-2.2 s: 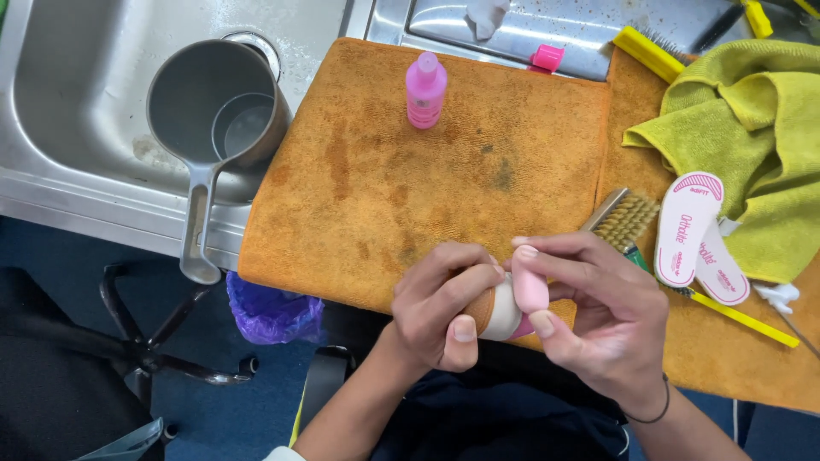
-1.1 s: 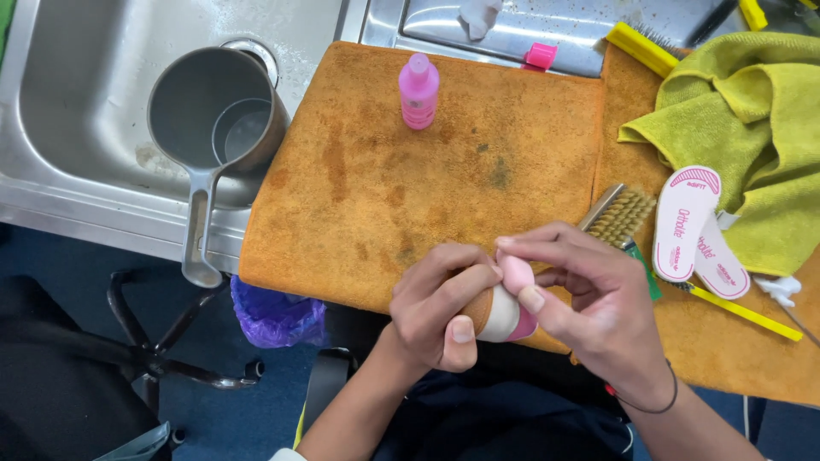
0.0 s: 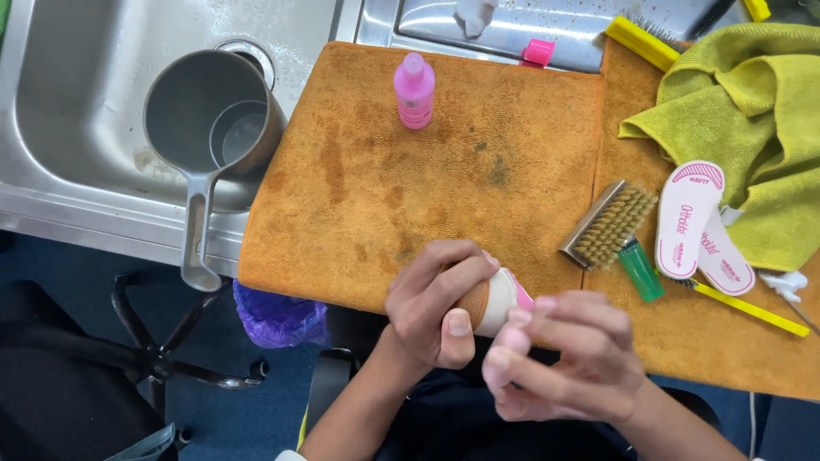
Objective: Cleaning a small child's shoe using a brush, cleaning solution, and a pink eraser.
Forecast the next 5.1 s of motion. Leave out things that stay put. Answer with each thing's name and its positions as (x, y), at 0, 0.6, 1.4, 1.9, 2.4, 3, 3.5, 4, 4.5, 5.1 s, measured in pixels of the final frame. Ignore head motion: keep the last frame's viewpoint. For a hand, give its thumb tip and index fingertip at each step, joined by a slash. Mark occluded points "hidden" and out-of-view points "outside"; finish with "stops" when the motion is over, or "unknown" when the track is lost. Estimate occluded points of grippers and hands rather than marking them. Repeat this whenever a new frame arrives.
small white and pink child's sneaker: (492, 302) (491, 306) (497, 309) (502, 319) (507, 321) (503, 312) (512, 305) (510, 305) (503, 311) (497, 299)
pink oblong eraser: (510, 343) (524, 334) (536, 320) (540, 305) (532, 278) (554, 298) (567, 296) (556, 319) (545, 320) (475, 236)
left hand: (455, 314)/(491, 266) (457, 313)/(492, 263) (464, 321)/(498, 273) (470, 330)/(504, 280) (469, 338)/(504, 286) (466, 336)/(501, 290) (480, 337)/(515, 283) (487, 343)/(522, 290) (487, 326)/(515, 266) (456, 322)/(484, 240)
right hand: (506, 363)/(502, 351) (517, 339)/(515, 324) (528, 336)/(529, 302) (532, 326)/(528, 287) (532, 284)/(521, 257) (539, 333)/(530, 294) (540, 354)/(540, 311) (528, 374)/(527, 339) (518, 333)/(518, 300) (571, 270)/(635, 180)

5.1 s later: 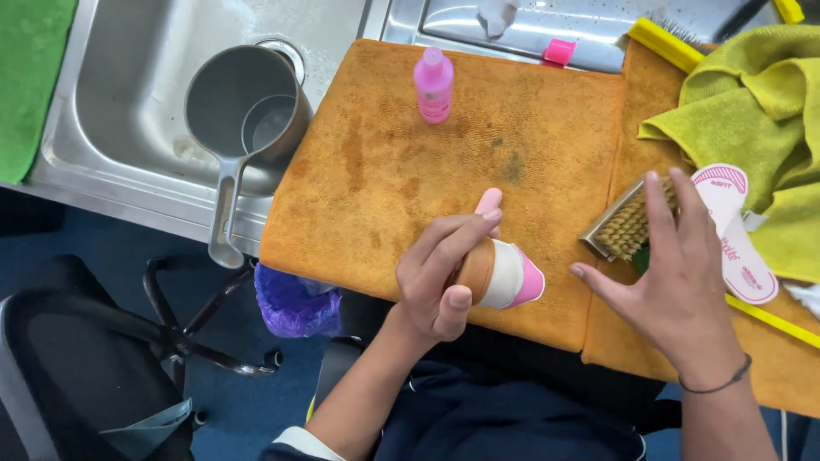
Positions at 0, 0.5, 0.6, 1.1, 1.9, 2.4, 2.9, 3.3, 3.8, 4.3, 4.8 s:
small white and pink child's sneaker: (500, 274) (457, 238) (453, 233) (453, 237) (484, 267) (474, 257) (478, 277) (479, 269) (491, 290) (469, 276) (432, 235)
wooden scrub brush: (628, 222) (581, 229) (574, 219) (578, 223) (573, 224) (494, 315) (508, 302) (478, 401) (505, 364) (549, 272) (542, 262)
left hand: (457, 292)/(490, 219) (419, 260)/(436, 192) (415, 256)/(432, 194) (458, 277)/(433, 215) (433, 279)/(488, 222) (439, 269)/(494, 228) (447, 273)/(501, 237) (425, 255)/(488, 226) (440, 268)/(504, 253) (416, 239)/(491, 238) (454, 290)/(411, 204)
right hand: (582, 263)/(649, 171) (565, 277)/(619, 163) (554, 270)/(612, 160) (565, 278)/(600, 185) (525, 266)/(569, 180) (488, 371)/(505, 262) (492, 350)/(500, 263) (537, 454)/(474, 381) (516, 434)/(487, 382) (537, 313)/(550, 249) (527, 306)/(539, 242)

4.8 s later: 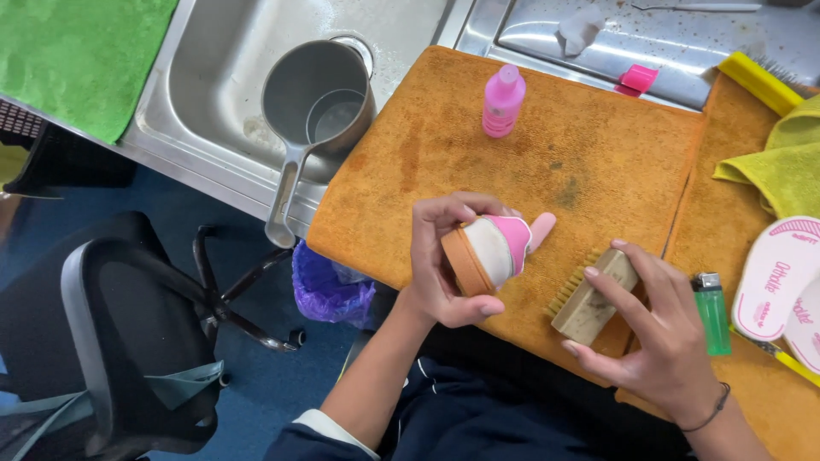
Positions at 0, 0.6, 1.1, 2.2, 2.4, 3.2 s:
small white and pink child's sneaker: (486, 252) (481, 244) (499, 279) (466, 217) (479, 220) (547, 287)
wooden scrub brush: (592, 296) (574, 287) (574, 287) (574, 287) (581, 293) (673, 312)
left hand: (500, 309)/(469, 219) (431, 237)/(482, 185) (453, 280)/(511, 235) (413, 214)/(446, 164) (444, 200)/(459, 160) (530, 224)/(546, 210)
right hand: (564, 336)/(588, 274) (567, 362)/(593, 278) (508, 397)/(501, 314) (551, 327)/(577, 240) (552, 344)/(583, 242) (558, 367)/(633, 290)

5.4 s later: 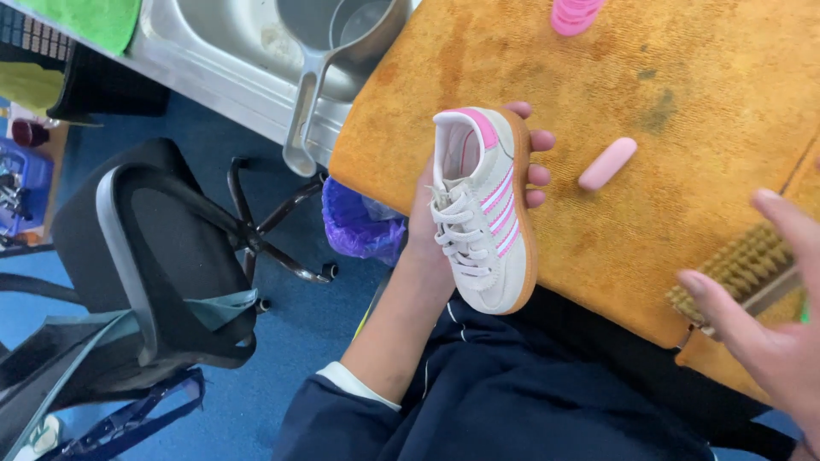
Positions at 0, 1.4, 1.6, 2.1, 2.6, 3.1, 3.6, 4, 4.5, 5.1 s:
small white and pink child's sneaker: (484, 209) (514, 165) (515, 167) (521, 164) (524, 166) stops
pink oblong eraser: (607, 164) (541, 205) (540, 236) (555, 187) (538, 222) (532, 238) (532, 250) (538, 244) (583, 184) (565, 187)
wooden scrub brush: (746, 275) (726, 235) stops
left hand: (449, 120)/(526, 116) (521, 106)/(552, 96) (521, 112)/(552, 102) (522, 105)/(555, 99) (524, 107)/(558, 99) stops
right hand: (675, 258)/(731, 186) (545, 224)/(535, 206) (551, 242)/(544, 226) (564, 212)/(552, 187) (536, 253)/(529, 230) (533, 266)/(524, 240) (539, 274)/(532, 251) (543, 267)/(537, 239) (569, 233)/(567, 199) (556, 237)/(545, 204)

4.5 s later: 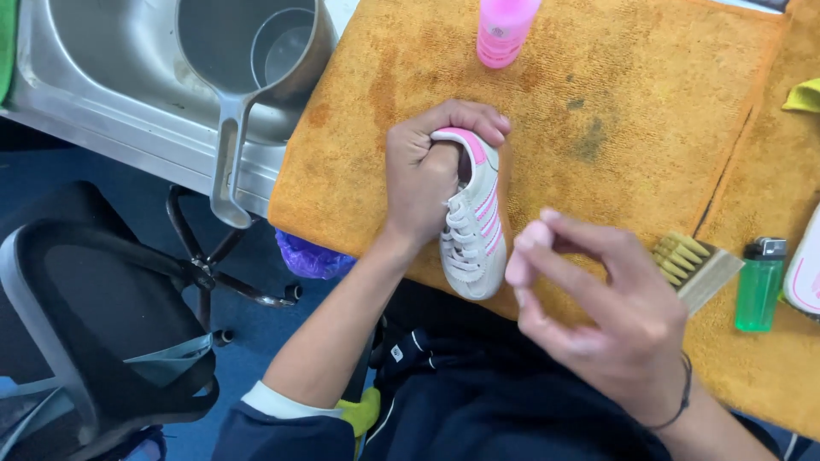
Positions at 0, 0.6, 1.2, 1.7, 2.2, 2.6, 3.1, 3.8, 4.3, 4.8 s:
small white and pink child's sneaker: (474, 215) (474, 219) (473, 218) (469, 216) (471, 217) (475, 218) (476, 219) (470, 215) (471, 217) (477, 232)
pink oblong eraser: (528, 252) (510, 262) (506, 318) (658, 190) stops
wooden scrub brush: (692, 271) (692, 271) (692, 271) (670, 296) (504, 336) (547, 259) (550, 278) (722, 185) stops
left hand: (465, 154)/(498, 147) (468, 157)/(501, 150) (466, 153)/(496, 146) (470, 156)/(494, 146) (471, 159)/(497, 147) (469, 152)/(499, 146) (468, 154)/(498, 146) (470, 154)/(495, 145) (470, 155)/(496, 143) (476, 176)/(500, 171)
right hand: (522, 282)/(515, 255) (509, 292)/(494, 264) (519, 339)/(509, 320) (630, 351)/(705, 251) (494, 380)/(512, 284) (507, 322)/(529, 233) (520, 324)/(546, 215) (513, 307)/(538, 214) (509, 343)/(498, 299) (639, 199)/(673, 182)

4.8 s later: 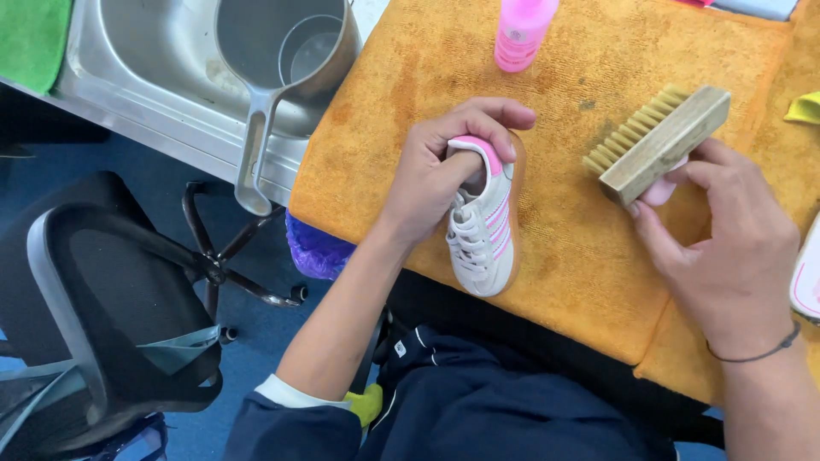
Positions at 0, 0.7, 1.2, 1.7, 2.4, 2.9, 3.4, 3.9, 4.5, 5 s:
small white and pink child's sneaker: (484, 218) (507, 240) (519, 236) (523, 233) (523, 235) (526, 232) (526, 233) stops
pink oblong eraser: (662, 184) (549, 212) (558, 205) (574, 201) (570, 200) (566, 213) (582, 190) (580, 184) (595, 179) (581, 209)
left hand: (486, 165)/(509, 159) (523, 191)/(547, 190) (525, 185)/(549, 188) (531, 182)/(554, 185) (530, 187)/(554, 188) (532, 183)/(556, 185) (528, 186)/(556, 185) (524, 188)/(553, 187) stops
right hand: (642, 197)/(675, 178) (528, 267)/(560, 215) (528, 253)/(566, 210) (538, 245)/(575, 208) (534, 243)/(569, 207) (537, 249)/(572, 211) (553, 238)/(586, 197) (543, 244)/(567, 207) (550, 240)/(581, 198) (543, 265)/(574, 228)

